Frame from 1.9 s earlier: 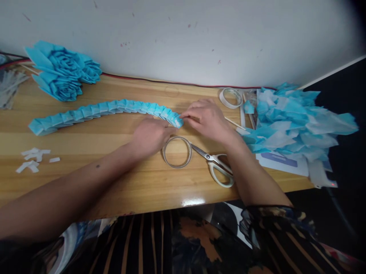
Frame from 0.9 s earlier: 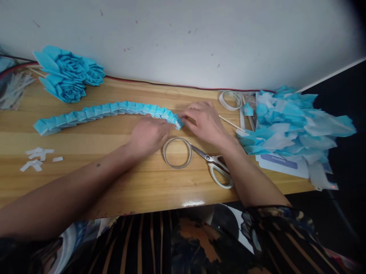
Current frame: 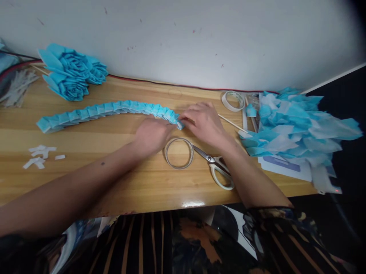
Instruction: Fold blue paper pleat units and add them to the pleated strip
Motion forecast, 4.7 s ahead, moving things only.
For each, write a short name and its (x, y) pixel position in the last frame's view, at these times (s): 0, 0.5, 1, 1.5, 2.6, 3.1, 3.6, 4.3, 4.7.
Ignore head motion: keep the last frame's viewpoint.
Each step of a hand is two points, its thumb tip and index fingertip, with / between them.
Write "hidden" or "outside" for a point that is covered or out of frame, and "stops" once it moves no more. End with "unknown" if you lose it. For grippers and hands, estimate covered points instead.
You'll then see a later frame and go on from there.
long blue pleated paper strip: (110, 108) (109, 109) (109, 108) (109, 109) (107, 109) (108, 109) (109, 108) (120, 109) (125, 108)
left hand: (170, 130)/(173, 131) (169, 130)/(173, 133) (170, 130)/(172, 132) (169, 130)/(171, 132) (166, 130)/(168, 133) (167, 129)/(168, 132) (168, 131)/(171, 133) (177, 122)/(176, 125) (176, 123)/(171, 125)
right hand: (184, 118)/(179, 123) (182, 120)/(179, 124) (182, 121)/(179, 125) (183, 122)/(180, 125) (181, 123)/(182, 124) (183, 122)/(184, 126) (192, 126)/(187, 131) (189, 130)/(185, 136) (189, 130)/(186, 136)

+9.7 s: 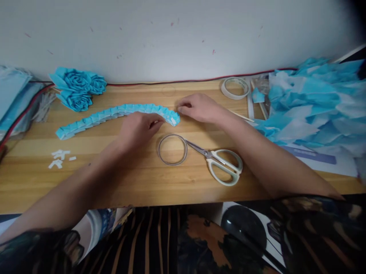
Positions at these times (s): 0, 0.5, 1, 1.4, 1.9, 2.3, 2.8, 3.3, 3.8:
left hand: (160, 122)/(163, 124) (157, 128)/(163, 131) (162, 120)/(166, 123) (163, 117)/(167, 119) (162, 118)/(166, 120) (164, 118)/(168, 119) (164, 117)/(167, 116) (165, 118)/(167, 118) (164, 118)/(166, 119)

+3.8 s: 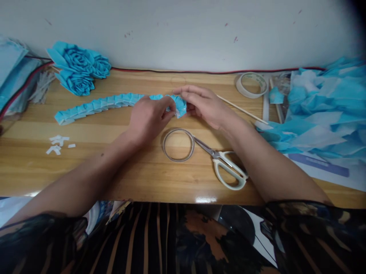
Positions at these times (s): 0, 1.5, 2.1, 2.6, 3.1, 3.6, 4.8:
left hand: (171, 111)/(173, 112) (178, 115)/(179, 115) (174, 113)/(175, 116) (176, 114)/(176, 118) (177, 108)/(178, 122) (183, 97)/(164, 121) (176, 109)/(170, 117)
right hand: (177, 94)/(171, 95) (187, 116)/(179, 96) (186, 114)/(181, 97) (186, 108)/(192, 107) (189, 104)/(195, 97) (182, 108)/(188, 97) (183, 109)/(182, 112)

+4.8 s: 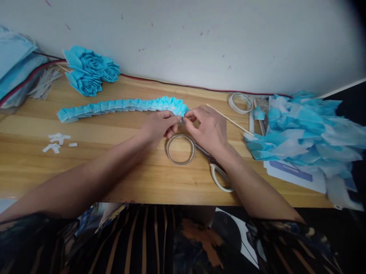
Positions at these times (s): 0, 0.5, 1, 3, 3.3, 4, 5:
right hand: (187, 118)/(185, 120) (188, 118)/(185, 122) (187, 118)/(184, 121) (186, 116)/(183, 97) (185, 114)/(182, 100) (189, 117)/(185, 120) (188, 118)/(185, 121)

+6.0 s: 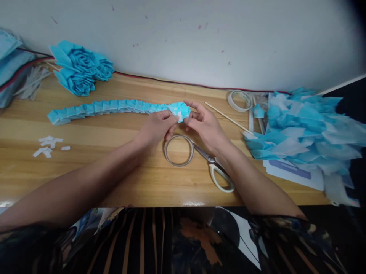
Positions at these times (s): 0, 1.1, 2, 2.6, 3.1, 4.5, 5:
right hand: (183, 120)/(182, 103) (195, 110)/(194, 105) (183, 116)/(181, 120) (189, 109)/(189, 116) (183, 115)/(178, 101) (178, 116)/(174, 98) (179, 117)/(173, 98)

